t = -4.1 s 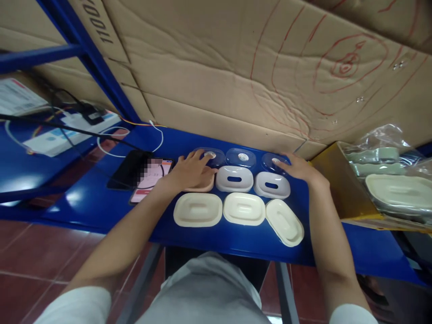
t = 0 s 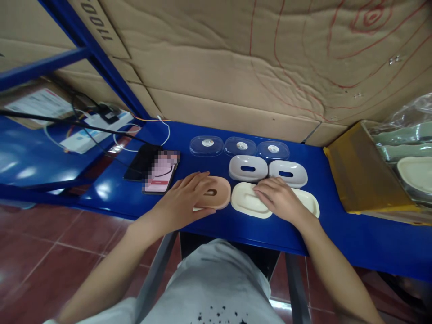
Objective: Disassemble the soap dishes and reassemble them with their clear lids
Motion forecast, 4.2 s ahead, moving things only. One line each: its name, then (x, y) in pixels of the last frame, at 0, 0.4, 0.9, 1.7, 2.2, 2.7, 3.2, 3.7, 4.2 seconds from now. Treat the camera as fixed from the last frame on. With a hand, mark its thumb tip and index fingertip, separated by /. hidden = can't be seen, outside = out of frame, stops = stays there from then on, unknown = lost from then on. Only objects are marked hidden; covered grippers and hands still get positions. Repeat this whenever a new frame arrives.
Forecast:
pink slotted soap tray: (212, 192) (212, 191) (213, 192) (214, 190) (214, 190) (214, 190) (214, 192) (215, 189) (203, 155)
clear lid with sticker: (206, 145) (206, 145) (206, 145) (208, 143) (215, 186) (213, 189) (215, 189) (214, 187) (203, 153)
left hand: (212, 206)/(216, 183) (212, 207)/(216, 186) (213, 206)/(218, 188) (219, 156)/(213, 133) (224, 198)/(223, 172) (222, 200)/(219, 178) (224, 203)/(223, 179) (224, 199)/(225, 179) (225, 168)/(230, 152)

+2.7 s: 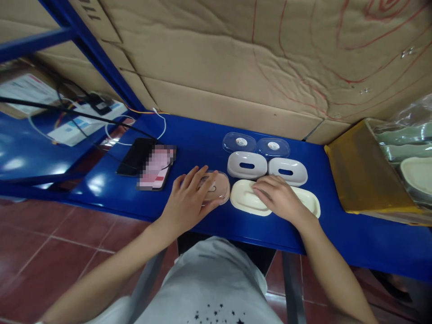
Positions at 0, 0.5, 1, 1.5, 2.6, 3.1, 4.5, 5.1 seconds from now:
pink slotted soap tray: (212, 188) (211, 190) (212, 187) (200, 150) stops
white slotted soap tray: (247, 166) (247, 166) (247, 166) (247, 166) (250, 161) (239, 176) (237, 174) (242, 179)
cream soap dish base: (250, 197) (250, 197) (250, 197) (250, 197) (238, 184) (236, 171) hidden hidden
clear lid with sticker: (211, 186) (212, 186) (212, 184) (200, 148) stops
clear lid with sticker: (240, 142) (240, 142) (240, 142) (240, 142) (240, 142) (240, 142) (253, 147) (245, 180)
left hand: (220, 197)/(217, 175) (222, 200)/(221, 176) (222, 197)/(223, 176) (224, 164)/(229, 148) (229, 198)/(239, 180) (230, 190)/(234, 162) (228, 188)/(232, 159) (233, 193)/(237, 161)
right hand: (256, 190)/(252, 191) (256, 189)/(251, 190) (256, 189)/(251, 190) (255, 191)/(249, 189) (255, 175)/(259, 166) (248, 191)/(247, 177) (250, 163)/(252, 141) (249, 198)/(246, 170)

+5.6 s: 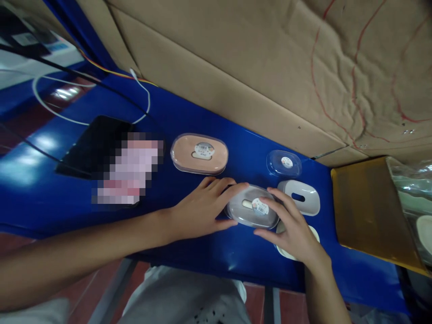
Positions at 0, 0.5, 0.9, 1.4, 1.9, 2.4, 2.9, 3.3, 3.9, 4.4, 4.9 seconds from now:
pink slotted soap tray: (199, 154) (199, 154) (201, 153) (203, 145) stops
white slotted soap tray: (250, 207) (250, 203) (250, 171) (251, 166) stops
white slotted soap tray: (300, 198) (300, 198) (300, 198) (300, 198) (300, 198) (296, 197) (255, 209) stops
cream soap dish base: (298, 243) (298, 243) (298, 243) (295, 241) (257, 227) (252, 211) (256, 208) (252, 207) hidden hidden hidden
clear lid with sticker: (200, 152) (200, 152) (202, 152) (204, 142) stops
clear lid with sticker: (253, 206) (253, 201) (252, 169) (253, 165) stops
clear lid with sticker: (284, 164) (284, 164) (284, 164) (284, 164) (284, 164) (284, 164) (284, 164) (284, 164) (286, 162) (289, 175) (290, 174)
left hand: (236, 219)/(248, 186) (237, 215)/(248, 185) (213, 168)/(211, 154) (228, 188)/(235, 170) (234, 250)/(253, 224) (234, 223)/(247, 201) (233, 220)/(254, 197) (232, 220)/(251, 196) (238, 227)/(248, 199) (236, 227)/(247, 205) (233, 225)/(248, 204)
right hand: (256, 229)/(259, 200) (254, 222)/(259, 195) (252, 189)/(257, 165) (296, 235)/(299, 217) (262, 219)/(263, 196) (289, 214)/(299, 185) (251, 228)/(257, 194) (250, 232)/(252, 197) (284, 187)/(292, 167) (282, 190)/(296, 169) (260, 235)/(257, 205)

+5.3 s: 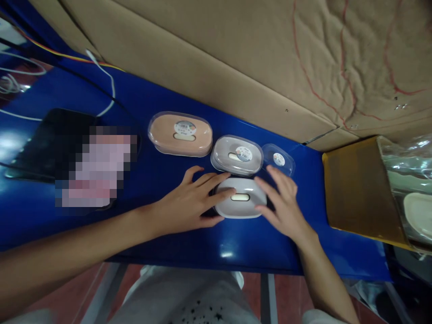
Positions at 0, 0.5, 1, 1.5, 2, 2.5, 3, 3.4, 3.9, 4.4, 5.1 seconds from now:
white slotted soap tray: (240, 197) (239, 196) (236, 205) (237, 197) (237, 196) (235, 196) stops
clear lid with sticker: (278, 160) (282, 165) (236, 203) (240, 195) (239, 195) (238, 194) stops
left hand: (221, 212)/(234, 193) (221, 207)/(231, 185) (219, 216)/(235, 184) (219, 208)/(229, 178) (219, 209)/(231, 170) (217, 211)/(237, 187) (218, 208)/(235, 192) (217, 209)/(232, 190) stops
right hand: (255, 204)/(256, 177) (278, 178)/(295, 156) (249, 234)/(249, 195) (246, 220)/(251, 188) (246, 217)/(253, 189) (243, 217)/(247, 190) (241, 218)/(245, 189) (243, 216)/(244, 188) (241, 215)/(243, 186) stops

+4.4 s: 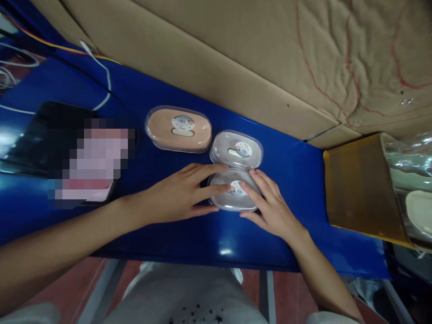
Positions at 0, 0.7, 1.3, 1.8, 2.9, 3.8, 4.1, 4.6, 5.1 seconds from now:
pink slotted soap tray: (178, 130) (178, 130) (178, 130) (178, 130) (178, 130) (193, 169) (198, 172) (201, 187) (208, 196)
white slotted soap tray: (236, 151) (236, 151) (236, 151) (239, 142) stops
white slotted soap tray: (234, 190) (233, 189) (237, 190) (269, 176) (286, 162) stops
clear lid with sticker: (180, 127) (180, 127) (180, 127) (180, 127) (180, 127) (191, 165) (195, 168) (188, 145) (185, 149)
clear lid with sticker: (238, 149) (238, 149) (238, 149) (241, 140) (244, 137) stops
clear lid with sticker: (235, 189) (235, 188) (238, 188) (271, 174) (288, 160) stops
left hand: (214, 202)/(232, 188) (216, 204)/(232, 186) (218, 204)/(234, 188) (210, 181)/(227, 163) (212, 186)/(226, 177) (206, 185)/(214, 166) (204, 187)/(217, 170) (205, 165)/(206, 135) (197, 160)/(200, 139)
right hand: (240, 214)/(242, 183) (240, 212)/(242, 181) (245, 209)/(242, 181) (274, 194)/(278, 169) (235, 195)/(235, 169) (235, 202)/(229, 181) (232, 210)/(224, 193) (224, 220)/(215, 205) (225, 216)/(223, 186)

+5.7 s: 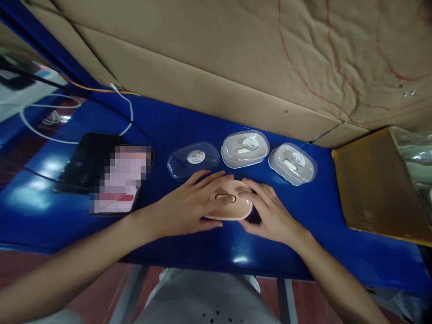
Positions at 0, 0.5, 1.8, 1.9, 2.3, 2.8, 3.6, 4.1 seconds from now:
pink slotted soap tray: (226, 199) (229, 198) (207, 168) (208, 168) (192, 169) stops
white slotted soap tray: (244, 149) (244, 149) (244, 149) (244, 149) (244, 149) (244, 149) (255, 166) (258, 165)
cream soap dish base: (229, 219) (237, 220) (222, 206) (214, 209) (208, 211) stops
clear lid with sticker: (246, 147) (246, 147) (246, 147) (246, 147) (246, 147) (249, 137) stops
left hand: (219, 221)/(234, 203) (230, 220)/(240, 200) (209, 183)/(211, 157) (210, 183)/(214, 158) (232, 165)/(242, 138) (250, 146)/(246, 128) (247, 184)/(259, 163) (262, 180)/(256, 170)
right hand: (242, 216)/(236, 196) (242, 216)/(238, 192) (237, 221)/(226, 203) (235, 222)/(225, 203) (237, 222)/(231, 201) (254, 192)/(254, 172) (265, 187)/(259, 181) (270, 190)/(264, 183)

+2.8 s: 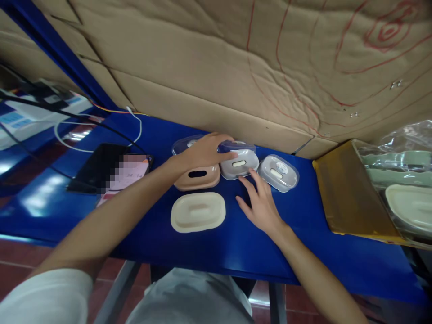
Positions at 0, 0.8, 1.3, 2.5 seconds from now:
cream soap dish base: hidden (239, 186) (235, 190) (241, 201)
left hand: (236, 155)/(234, 141) (234, 188)/(245, 170) (246, 183)/(243, 176) (240, 178)/(243, 163)
right hand: (240, 196)/(239, 177) (249, 190)/(244, 185) (253, 192)/(247, 185) (241, 200)/(237, 197)

